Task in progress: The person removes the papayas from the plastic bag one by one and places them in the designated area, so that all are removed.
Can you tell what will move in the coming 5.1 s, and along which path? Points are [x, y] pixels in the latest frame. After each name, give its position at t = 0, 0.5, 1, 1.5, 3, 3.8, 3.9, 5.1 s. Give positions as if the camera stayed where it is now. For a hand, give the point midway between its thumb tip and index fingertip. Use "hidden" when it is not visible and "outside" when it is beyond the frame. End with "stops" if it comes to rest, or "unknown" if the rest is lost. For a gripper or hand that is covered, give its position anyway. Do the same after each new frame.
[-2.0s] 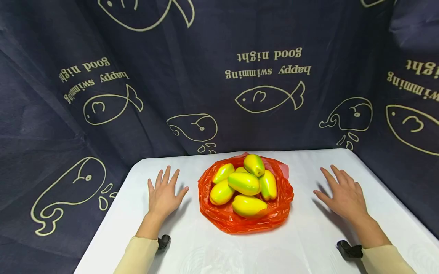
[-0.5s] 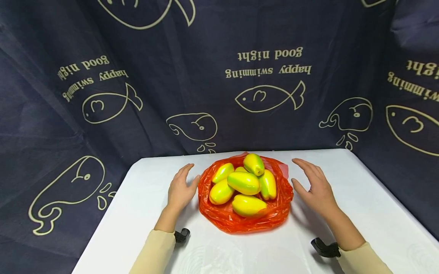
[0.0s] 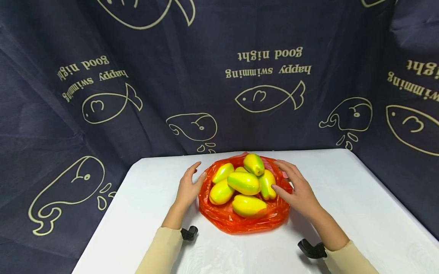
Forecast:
yellow-green papaya: [243, 183] [243, 183] [243, 183] [243, 183] [253, 172] [281, 159] [284, 159] [300, 169]
right hand: [275, 175] [257, 181] [250, 183] [247, 184] [258, 174] [288, 161] [291, 161] [308, 170]

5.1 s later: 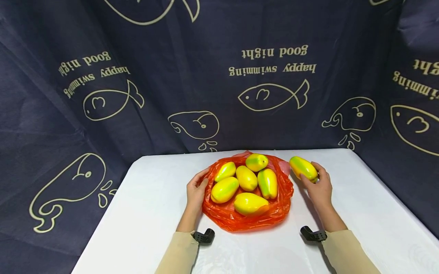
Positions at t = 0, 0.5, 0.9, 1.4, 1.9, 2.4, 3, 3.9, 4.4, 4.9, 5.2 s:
right hand: [310, 170] [312, 172] [312, 173] [312, 172] [313, 172] [317, 168] [304, 162] [274, 156] [269, 159] [264, 158] [263, 158]

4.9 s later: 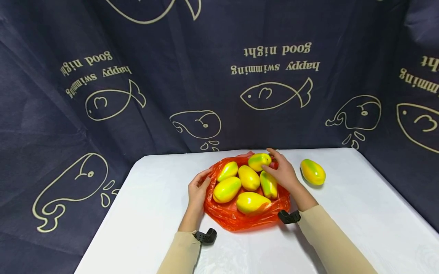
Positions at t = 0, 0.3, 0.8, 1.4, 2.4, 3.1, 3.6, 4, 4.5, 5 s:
yellow-green papaya: [259, 162] [259, 162] [259, 162] [261, 160] [272, 159] [286, 160] [298, 159] [308, 159] [317, 159] [329, 161]
right hand: [267, 158] [266, 158] [266, 159] [268, 158] [281, 159] [300, 160] [311, 163] [321, 164] [330, 167] [341, 169]

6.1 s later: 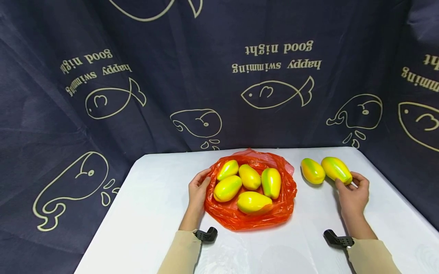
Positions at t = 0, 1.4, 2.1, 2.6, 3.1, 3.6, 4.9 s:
right hand: [347, 176] [345, 176] [346, 176] [346, 171] [330, 163] [306, 161] [263, 186]

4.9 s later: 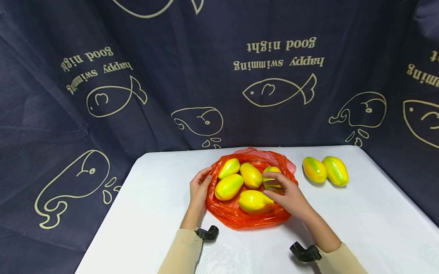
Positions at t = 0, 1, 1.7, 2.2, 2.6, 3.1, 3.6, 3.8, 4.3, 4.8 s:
yellow papaya: [256, 201] [256, 201] [255, 203] [255, 201] [257, 196] [263, 188] [272, 182] [275, 181] [291, 174] [303, 170]
right hand: [264, 185] [255, 197] [254, 201] [254, 199] [258, 194] [265, 185] [275, 181] [278, 179] [295, 171] [308, 168]

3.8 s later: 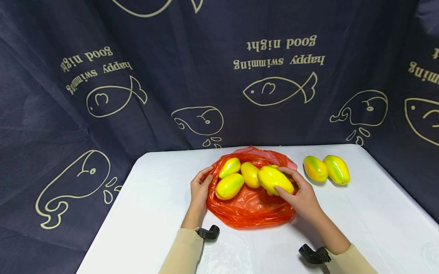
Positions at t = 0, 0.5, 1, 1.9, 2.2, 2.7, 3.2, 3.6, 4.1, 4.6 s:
yellow papaya: [276, 180] [292, 173] [304, 169] [334, 165] [342, 164] [354, 166] [363, 167] [362, 166] [360, 170] [358, 173]
right hand: [278, 179] [296, 171] [309, 167] [341, 161] [350, 161] [366, 162] [374, 162] [372, 161] [370, 165] [367, 170]

